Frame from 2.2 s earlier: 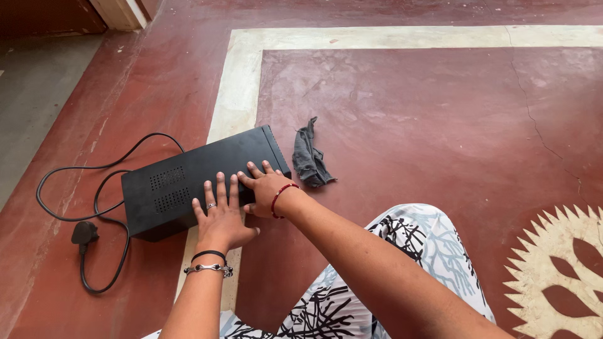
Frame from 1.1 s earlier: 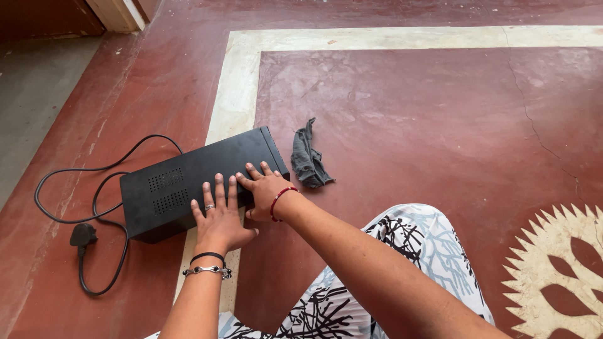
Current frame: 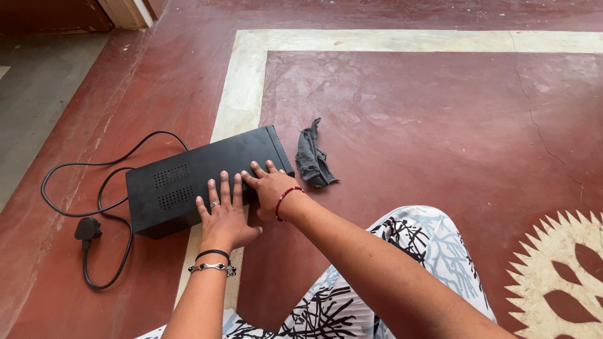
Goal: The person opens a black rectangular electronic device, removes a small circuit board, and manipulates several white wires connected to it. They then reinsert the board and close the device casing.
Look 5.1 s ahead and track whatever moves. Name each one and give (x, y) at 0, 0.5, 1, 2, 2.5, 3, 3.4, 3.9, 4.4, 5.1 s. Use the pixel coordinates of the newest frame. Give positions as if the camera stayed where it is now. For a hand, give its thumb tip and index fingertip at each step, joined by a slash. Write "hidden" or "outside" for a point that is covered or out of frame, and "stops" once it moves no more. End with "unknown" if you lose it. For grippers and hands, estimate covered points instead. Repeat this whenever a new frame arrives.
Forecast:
black rectangular device case: (205, 182) (205, 182) (205, 182) (200, 181) (198, 181) (183, 182) (183, 162) (180, 158) (180, 172) (196, 198)
black end panel with green circuit board: (281, 152) (281, 152) (281, 152) (275, 158) (274, 157) (266, 153) (265, 133) (263, 130) (269, 145) (279, 168)
left hand: (259, 232)/(236, 174) (250, 227)/(236, 177) (249, 222)/(234, 173) (224, 211)/(227, 140) (215, 204)/(226, 138) (202, 183)/(216, 153) (234, 175)/(213, 134) (214, 177)/(209, 125) (216, 188)/(215, 139) (233, 213)/(230, 155)
right hand: (262, 212)/(243, 172) (265, 200)/(253, 181) (274, 182)/(268, 180) (261, 189)/(279, 143) (264, 183)/(280, 147) (247, 156)/(267, 138) (240, 127)/(268, 135) (241, 183)/(214, 117) (252, 176)/(224, 131) (276, 209)/(248, 147)

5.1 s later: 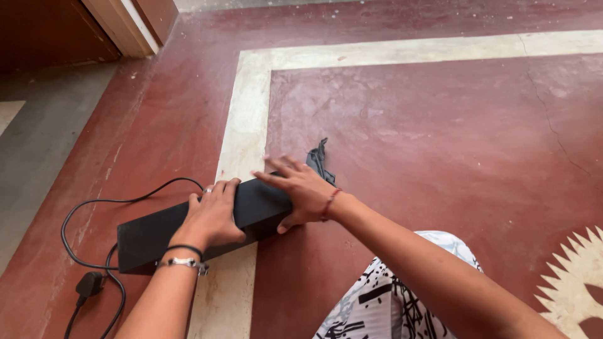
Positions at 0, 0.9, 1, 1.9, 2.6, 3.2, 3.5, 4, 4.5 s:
black rectangular device case: (203, 226) (212, 213) (209, 213) (206, 219) (203, 220) (202, 220) (204, 220) (206, 221) (200, 220)
black end panel with green circuit board: (285, 188) (296, 180) (302, 179) (308, 176) (311, 177) (303, 173) (310, 174) (311, 175) (315, 179)
left hand: (241, 237)/(235, 177) (272, 170)/(260, 165) (271, 171)/(259, 167) (269, 171)/(257, 166) (265, 173)/(252, 168) (265, 171)/(252, 165) (266, 172)/(253, 167) (267, 173)/(254, 167) (305, 176)/(304, 163)
right hand: (284, 233)/(252, 171) (297, 210)/(288, 153) (301, 207)/(292, 150) (318, 201)/(297, 147) (322, 194)/(307, 142) (308, 201)/(293, 142) (308, 196)/(304, 135) (310, 199)/(306, 142) (322, 191)/(309, 142)

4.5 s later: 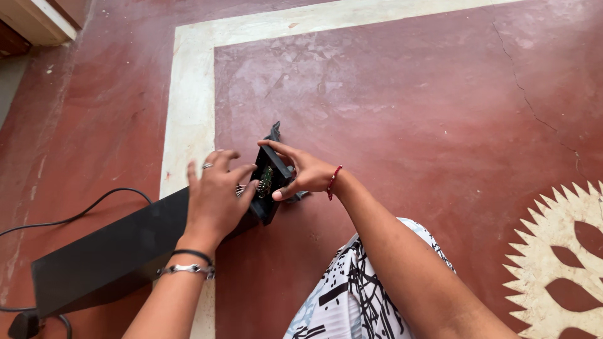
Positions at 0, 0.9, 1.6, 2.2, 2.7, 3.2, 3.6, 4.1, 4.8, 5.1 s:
black end panel with green circuit board: (270, 183) (269, 184) (282, 174) (288, 161) (305, 150) (322, 151) stops
bunch of white wires: (241, 190) (253, 184) (255, 189) (245, 188) (238, 187) (238, 187) (238, 187) (243, 181) (242, 184) (235, 175)
left hand: (254, 184)/(252, 168) (245, 184)/(244, 187) (246, 179)/(251, 179) (264, 176)/(257, 160) (300, 186)/(303, 181) (312, 191)/(311, 183) (218, 176)/(225, 166) (232, 186)/(236, 180) (228, 158)/(228, 154) (222, 156)/(212, 153)
right hand: (275, 200)/(257, 143) (276, 194)/(256, 142) (285, 153)/(277, 134) (305, 128)/(296, 143) (310, 131)/(321, 130) (302, 137)/(298, 121) (243, 179)/(252, 180) (254, 176)/(255, 171) (248, 172)/(244, 182) (254, 171)/(250, 167)

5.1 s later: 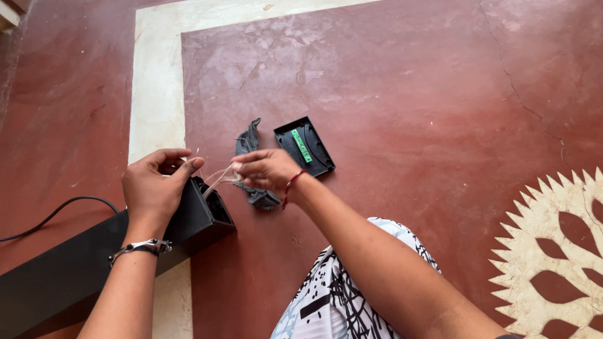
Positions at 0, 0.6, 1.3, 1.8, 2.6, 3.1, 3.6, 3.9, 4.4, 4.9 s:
bunch of white wires: (216, 179) (224, 191) (222, 187) (224, 185) (225, 181) stops
left hand: (199, 159)/(188, 155) (190, 161)/(189, 161) (214, 169)/(213, 164) (226, 185)/(221, 190) (224, 177)/(217, 174) (225, 174)/(217, 174) (221, 168)/(215, 166) (223, 168)/(215, 168) (221, 166)/(217, 166) (224, 172)/(218, 171)
right hand: (237, 171)/(233, 166) (255, 148)/(253, 147) (227, 185)/(226, 178) (240, 172)/(236, 167) (234, 165)/(243, 166) (240, 155)/(235, 153) (232, 162)/(233, 161) (234, 161)/(232, 156) stops

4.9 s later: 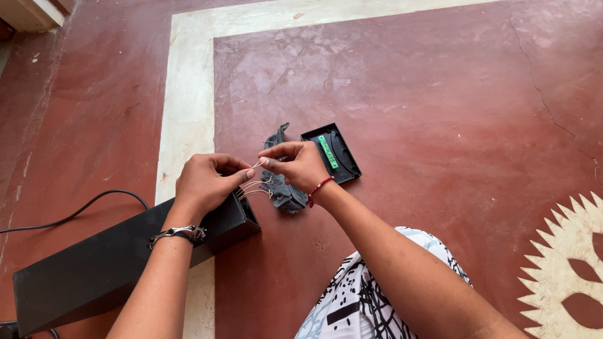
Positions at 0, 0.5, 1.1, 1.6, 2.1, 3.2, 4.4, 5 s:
left hand: (252, 172)/(246, 172) (253, 172)/(247, 172) (253, 169)/(247, 169) (250, 166)/(245, 165) (249, 168)/(243, 167) (247, 165)/(243, 165) (253, 170)/(246, 171) (237, 167)/(235, 166)
right hand: (262, 161)/(264, 158) (268, 156)/(265, 161) (277, 144)/(267, 147) (261, 158)/(260, 155) (261, 157)/(263, 152) (259, 175)/(261, 181) (265, 158)/(264, 158) (264, 186)/(261, 182)

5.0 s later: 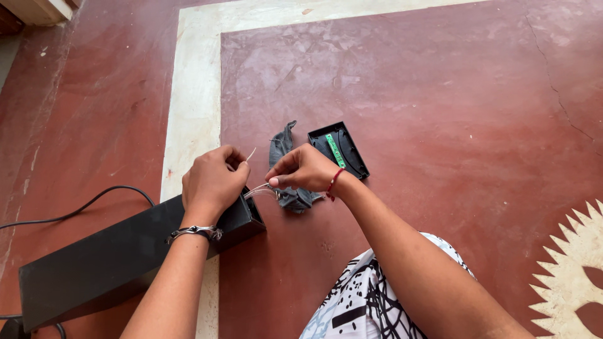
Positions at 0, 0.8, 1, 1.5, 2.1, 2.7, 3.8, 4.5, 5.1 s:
bunch of white wires: (257, 186) (263, 175) stops
left hand: (244, 163)/(242, 163) (265, 174)/(255, 173) (264, 173)/(254, 173) (266, 173)/(256, 174) (265, 172)/(256, 175) (264, 172)/(253, 173) (260, 166)/(250, 170) (262, 169)/(252, 173) (263, 170)/(254, 172)
right hand: (270, 183)/(268, 178) (279, 146)/(268, 150) (275, 164)/(267, 158) (264, 154)/(266, 153) (269, 154)/(263, 161) (278, 137)/(265, 149) (283, 143)/(274, 146) (265, 159)/(268, 165) (264, 156)/(269, 154)

